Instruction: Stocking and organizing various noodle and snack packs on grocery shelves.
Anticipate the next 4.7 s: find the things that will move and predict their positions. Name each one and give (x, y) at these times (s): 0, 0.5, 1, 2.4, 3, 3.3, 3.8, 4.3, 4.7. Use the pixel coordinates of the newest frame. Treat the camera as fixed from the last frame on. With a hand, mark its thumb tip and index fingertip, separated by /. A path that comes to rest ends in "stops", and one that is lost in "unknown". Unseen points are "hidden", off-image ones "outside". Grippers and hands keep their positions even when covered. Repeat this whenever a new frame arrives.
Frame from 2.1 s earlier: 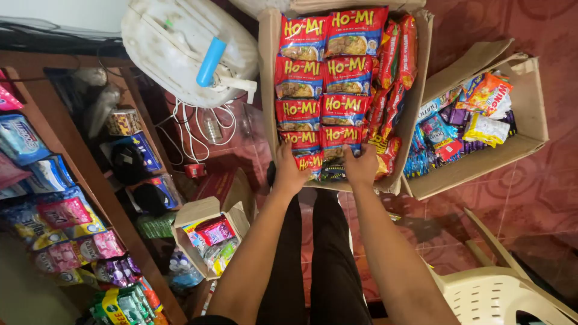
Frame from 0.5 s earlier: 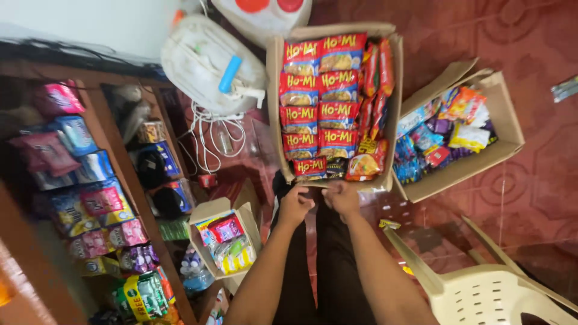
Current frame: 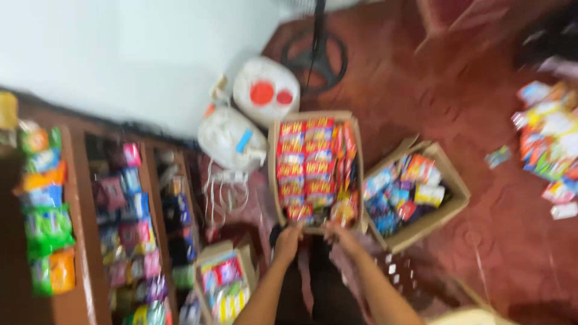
left hand: (299, 226)/(300, 238) (320, 212)/(321, 207) (328, 217)/(330, 231) outside outside outside outside outside outside
right hand: (329, 224)/(322, 228) (352, 210)/(336, 202) (376, 261)/(372, 258) outside outside outside outside outside outside

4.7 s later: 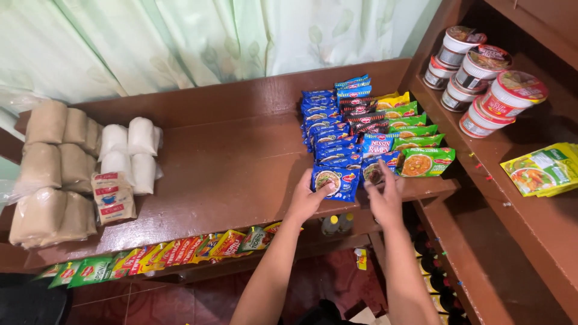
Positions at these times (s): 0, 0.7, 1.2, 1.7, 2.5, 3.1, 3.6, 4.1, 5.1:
blue Lucky Me noodle pack: (334, 183) (335, 183) (333, 184) (320, 177) (296, 193) (210, 282) outside outside outside
blue Lucky Me noodle pack: (379, 169) (378, 173) (384, 185) (375, 192) (351, 191) (265, 229) outside outside outside
left hand: (333, 185)/(327, 174) (334, 186)/(327, 175) (332, 185)/(325, 176) (313, 173)/(311, 167) (297, 201)/(284, 183) (205, 295)/(192, 281) outside outside outside
right hand: (367, 185)/(381, 162) (364, 188)/(398, 171) (377, 196)/(391, 193) (388, 194)/(385, 182) (383, 186)/(353, 178) (280, 219)/(259, 219) outside outside outside

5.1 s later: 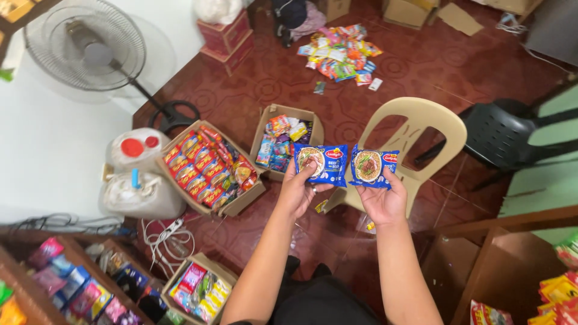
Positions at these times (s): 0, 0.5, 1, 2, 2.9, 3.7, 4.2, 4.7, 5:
blue Lucky Me noodle pack: (321, 165) (300, 175) (257, 165) (154, 173) (160, 137) (154, 164) (171, 174) (188, 157) (191, 146)
blue Lucky Me noodle pack: (374, 168) (349, 169) (304, 158) (203, 161) (205, 119) (208, 121) (219, 161) (217, 147) (207, 133)
left hand: (314, 163)/(312, 150) (294, 176)/(291, 164) (249, 167)/(248, 153) (149, 175)/(148, 165) (152, 139)/(153, 133) (147, 167)/(148, 166) (172, 180)/(171, 181) (189, 163)/(188, 165) (190, 150)/(190, 153)
right hand: (388, 167)/(374, 157) (363, 167)/(349, 157) (316, 154)/(303, 147) (215, 154)/(208, 151) (214, 113)/(207, 112) (216, 115)/(211, 118) (229, 162)/(230, 159) (227, 155)/(229, 151) (216, 141)/(217, 138)

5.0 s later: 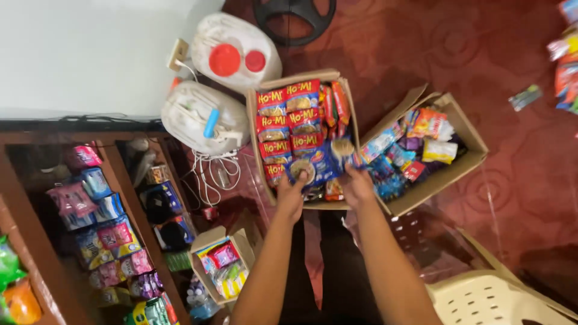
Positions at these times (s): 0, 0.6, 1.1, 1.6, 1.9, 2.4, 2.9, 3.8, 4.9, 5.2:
blue Lucky Me noodle pack: (310, 169) (293, 148) (336, 132) (333, 127) stops
blue Lucky Me noodle pack: (344, 152) (334, 100) (328, 97) stops
left hand: (304, 170)/(300, 163) (288, 147)/(287, 143) (327, 141)/(320, 129) (318, 150)/(314, 136) (307, 166)/(304, 158) (275, 153)/(289, 158) (243, 217)/(269, 180) (260, 230)/(274, 194) outside/(257, 275) outside
right hand: (346, 164)/(348, 154) (335, 116)/(334, 121) (337, 142)/(344, 137) (329, 142)/(352, 134) (316, 159)/(332, 144) (300, 165)/(302, 157) (269, 219)/(259, 187) outside/(233, 254) (242, 320)/(217, 274) (248, 231)/(242, 222)

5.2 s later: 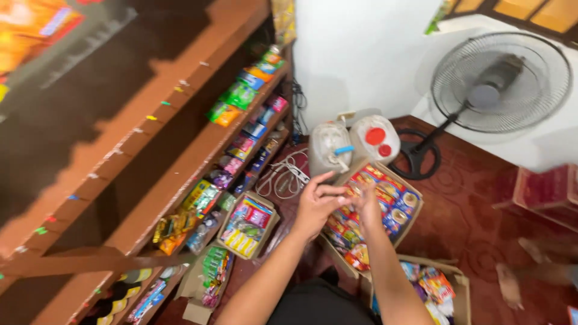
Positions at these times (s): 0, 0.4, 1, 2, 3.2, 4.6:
left hand: (341, 199)/(334, 176) (276, 193)/(276, 192) (226, 207)/(233, 193) (182, 303)/(166, 297) outside outside
right hand: (370, 188)/(357, 188) (299, 196)/(305, 180) (287, 180)/(271, 190) (193, 235)/(180, 247) outside outside

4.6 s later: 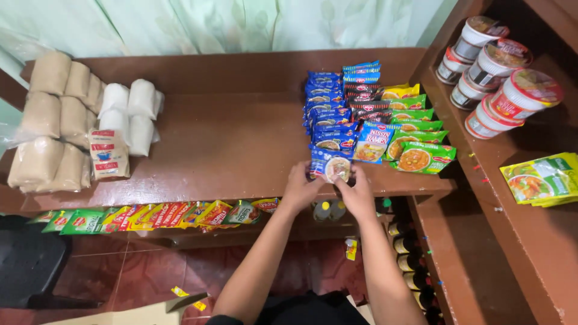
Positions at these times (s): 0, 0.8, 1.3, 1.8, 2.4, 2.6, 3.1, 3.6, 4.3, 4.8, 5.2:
blue Lucky Me noodle pack: (331, 167) (287, 161) (286, 159) (285, 162) (286, 163) (287, 164) (285, 162) (301, 179) (366, 263) outside outside
blue Lucky Me noodle pack: (333, 144) (333, 144) (330, 148) (316, 147) (306, 152) (306, 154) (292, 147) hidden hidden hidden hidden
left hand: (325, 178)/(308, 163) (284, 169)/(268, 139) (285, 163)/(281, 154) (285, 167)/(281, 159) (282, 166)/(275, 139) (283, 165)/(274, 143) (284, 162)/(272, 146) (287, 160)/(292, 150) (358, 234)/(366, 237) outside outside
right hand: (334, 179)/(346, 169) (286, 169)/(301, 156) (322, 164)/(348, 149) (318, 160)/(348, 148) (313, 161)/(318, 159) (320, 158)/(315, 154) (298, 163)/(303, 153) (327, 179)/(323, 170) (396, 280)/(401, 263) outside outside

